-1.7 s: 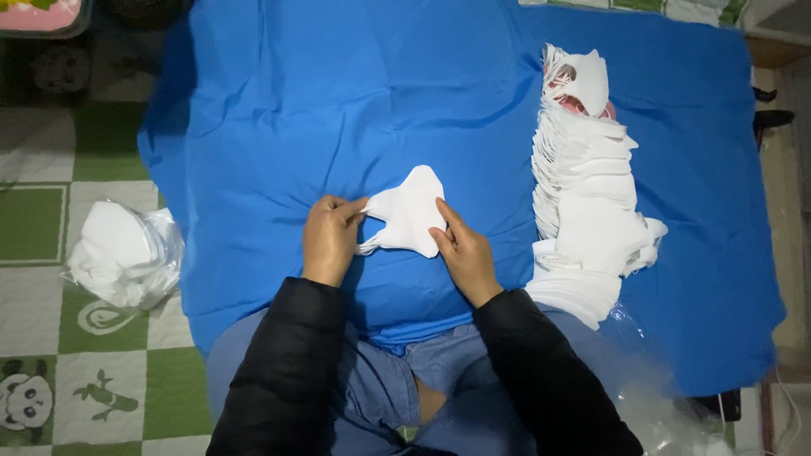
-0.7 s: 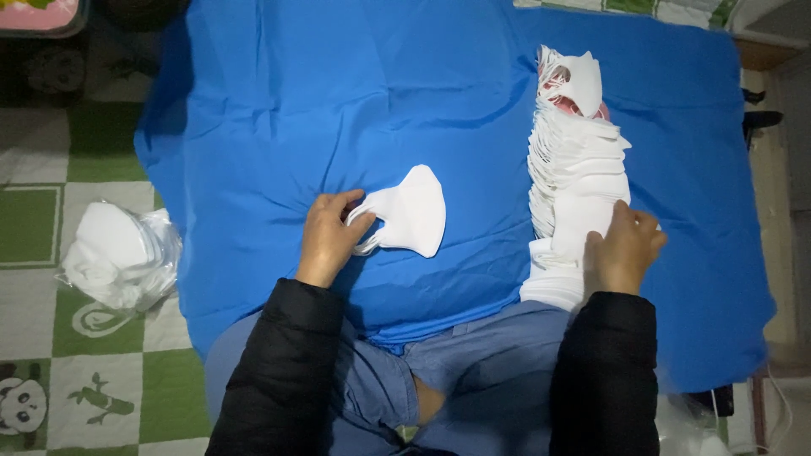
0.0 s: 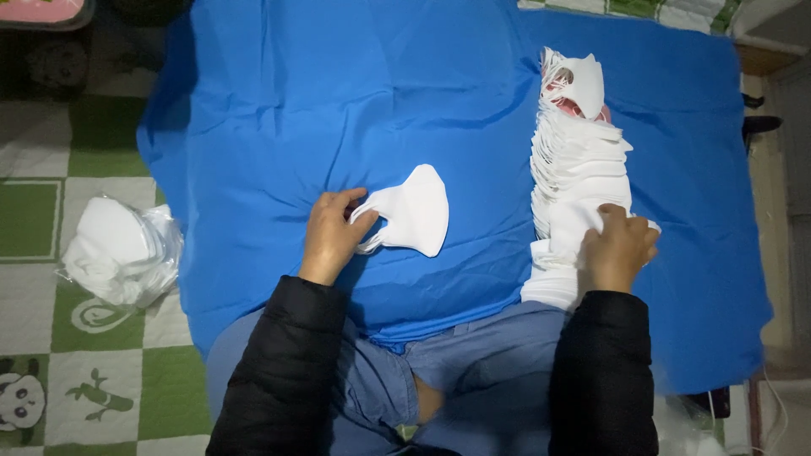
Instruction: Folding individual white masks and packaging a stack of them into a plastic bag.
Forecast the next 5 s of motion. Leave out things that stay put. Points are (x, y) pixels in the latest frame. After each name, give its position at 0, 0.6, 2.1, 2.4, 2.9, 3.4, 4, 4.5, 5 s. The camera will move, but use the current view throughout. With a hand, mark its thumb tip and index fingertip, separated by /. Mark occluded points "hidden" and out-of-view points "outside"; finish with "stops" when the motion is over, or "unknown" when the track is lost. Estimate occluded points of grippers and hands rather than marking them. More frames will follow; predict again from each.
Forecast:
white face mask: (587, 228) (467, 280) (413, 211) stops
white face mask: hidden (593, 230) (593, 230) (593, 230) (593, 230) (593, 230) (583, 230) (578, 227) (558, 232)
left hand: (376, 217)/(363, 195) (418, 240)/(417, 197) (367, 221)/(366, 199) (360, 223)/(364, 198) (365, 226)/(363, 199) (371, 206)/(355, 180) (373, 210)/(360, 183) (373, 211)/(360, 183) (376, 205)/(367, 176)
right hand: (594, 234)/(604, 214) (491, 285)/(498, 287) (443, 230)/(445, 203) (442, 226)/(439, 201) (454, 231)/(453, 203) (601, 238)/(613, 207) (595, 237)/(607, 213) (597, 235)/(604, 212) (575, 232)/(562, 222)

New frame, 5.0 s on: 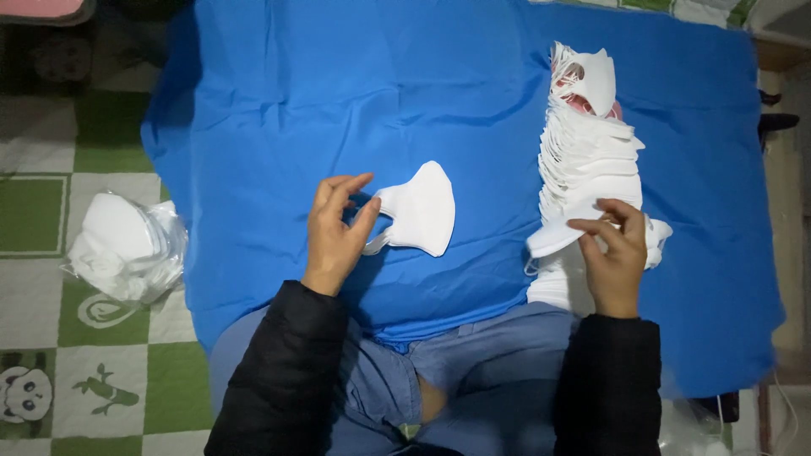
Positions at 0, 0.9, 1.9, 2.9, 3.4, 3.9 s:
white face mask: (565, 234) (662, 232) (429, 227) (421, 206) stops
white face mask: hidden (610, 243) (557, 228) stops
left hand: (380, 203)/(372, 174) (390, 213)/(388, 190) (387, 214)/(387, 202) (361, 220)/(366, 202) (371, 213)/(363, 191) (361, 199)/(367, 184)
right hand: (582, 233)/(569, 222) (672, 257)/(675, 222) (462, 233)/(467, 209) (451, 213)/(439, 195) (543, 207)/(546, 187) (546, 230)/(595, 199)

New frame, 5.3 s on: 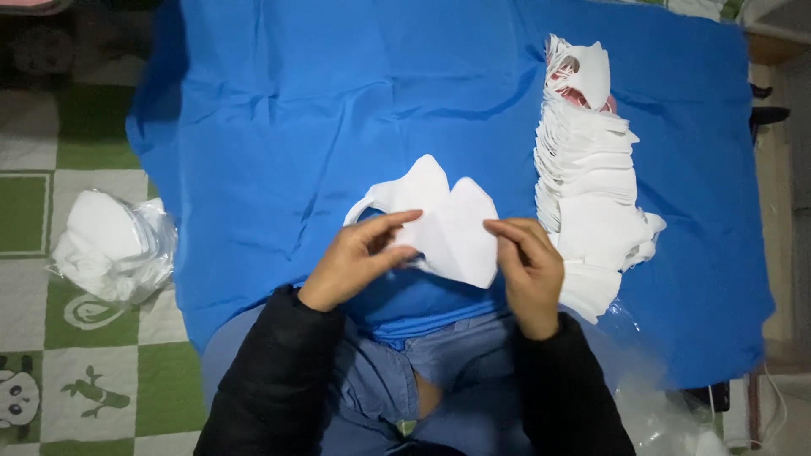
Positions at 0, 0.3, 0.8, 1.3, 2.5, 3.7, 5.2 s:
white face mask: (454, 234) (425, 216) (418, 206) (415, 204) (411, 209) stops
white face mask: (598, 231) (598, 231) (598, 231) (598, 231) (598, 231) (515, 237) (452, 255)
left hand: (413, 258)/(417, 215) (387, 223)/(387, 193) (355, 220)/(363, 201) (354, 223)/(359, 200) (364, 217)/(349, 191) (405, 249)/(386, 182) (428, 270)/(431, 268)
right hand: (497, 239)/(484, 225) (462, 223)/(456, 203) (453, 207)/(447, 184) (449, 209)/(437, 185) (591, 245)/(621, 215) (562, 250)/(563, 234) (498, 246)/(476, 244)

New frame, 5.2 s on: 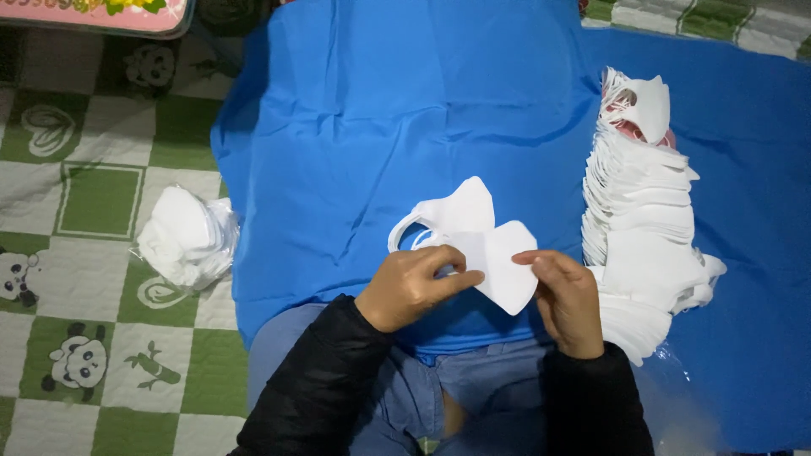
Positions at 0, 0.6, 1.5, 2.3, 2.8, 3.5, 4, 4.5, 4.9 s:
white face mask: (497, 265) (471, 233) (458, 224) (460, 221) (460, 221) (460, 221) (460, 221) hidden hidden
white face mask: (649, 269) (649, 269) (649, 269) (649, 269) (631, 263) (641, 254) (477, 286) (468, 227) (461, 219)
left hand: (472, 276)/(475, 275) (429, 229)/(431, 204) (401, 229)/(408, 212) (412, 216)/(400, 185) (408, 215)/(398, 186) (417, 222)/(413, 189) (449, 273)/(452, 261) (428, 225)/(425, 211) (414, 219)/(416, 206)
right hand: (545, 263)/(522, 260) (499, 249)/(507, 220) (488, 232)/(479, 209) (638, 263)/(676, 240) (650, 266)/(661, 249) (660, 269)/(660, 262) (527, 288)/(525, 286) (498, 243)/(502, 219) (494, 230)/(490, 212)

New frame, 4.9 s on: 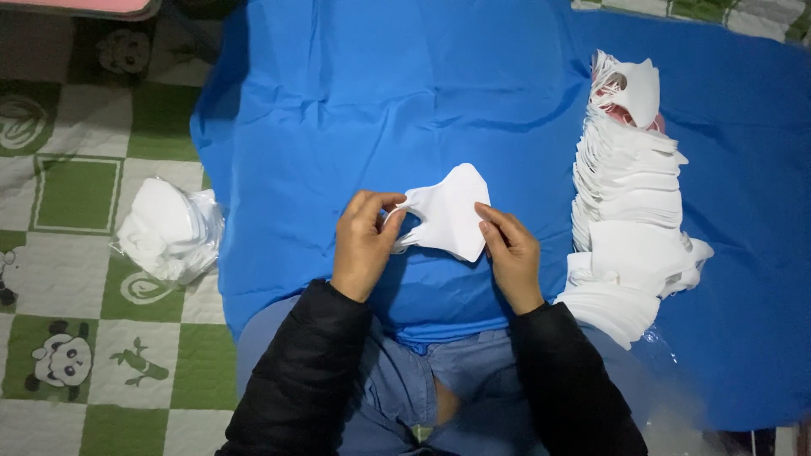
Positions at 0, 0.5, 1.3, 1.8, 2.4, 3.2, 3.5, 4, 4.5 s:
white face mask: (631, 255) (631, 255) (631, 255) (631, 255) (616, 246) (484, 221) (461, 214) (454, 210) (451, 211)
left hand: (401, 214)/(404, 200) (392, 224)/(394, 199) (388, 202)/(385, 182) (389, 203)/(386, 183) (395, 205)/(391, 184) (427, 228)/(429, 207) (406, 219)/(405, 203) (401, 222)/(401, 197) (393, 220)/(402, 200)
right hand: (483, 224)/(479, 205) (479, 227)/(466, 209) (621, 243)/(629, 220) (635, 262)/(647, 232) (639, 250)/(631, 241) (507, 252)/(516, 219) (483, 233)/(491, 202) (477, 219)/(481, 193) (473, 222)/(475, 198)

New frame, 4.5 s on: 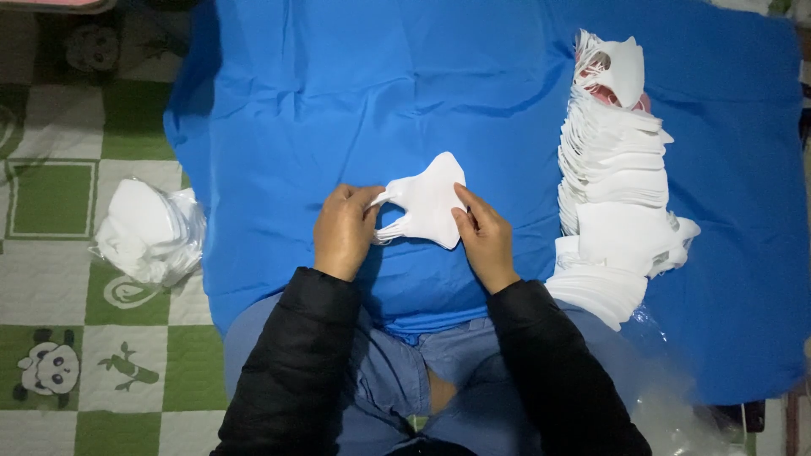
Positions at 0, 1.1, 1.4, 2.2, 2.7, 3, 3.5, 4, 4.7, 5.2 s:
white face mask: (618, 237) (599, 236) (592, 226) (458, 229) (432, 204) stops
white face mask: hidden hidden hidden (612, 234) (612, 234) (612, 234) (612, 234) (612, 234) (612, 234) (587, 230)
left hand: (374, 212)/(381, 191) (390, 204)/(378, 172) (395, 204)/(384, 173) (418, 237)/(423, 207) (381, 204)/(382, 184) (382, 211)/(381, 191) (375, 213)/(380, 190) (385, 218)/(377, 184) (384, 196)/(382, 175) (382, 193)/(384, 171)
right hand: (455, 211)/(456, 186) (633, 233)/(624, 221) (624, 221)/(623, 213) (493, 230)/(499, 209) (467, 214)/(471, 190) (465, 209)/(463, 192) (464, 207)/(458, 190) (471, 216)/(470, 192) (612, 245)/(615, 206) (602, 239)/(602, 225)

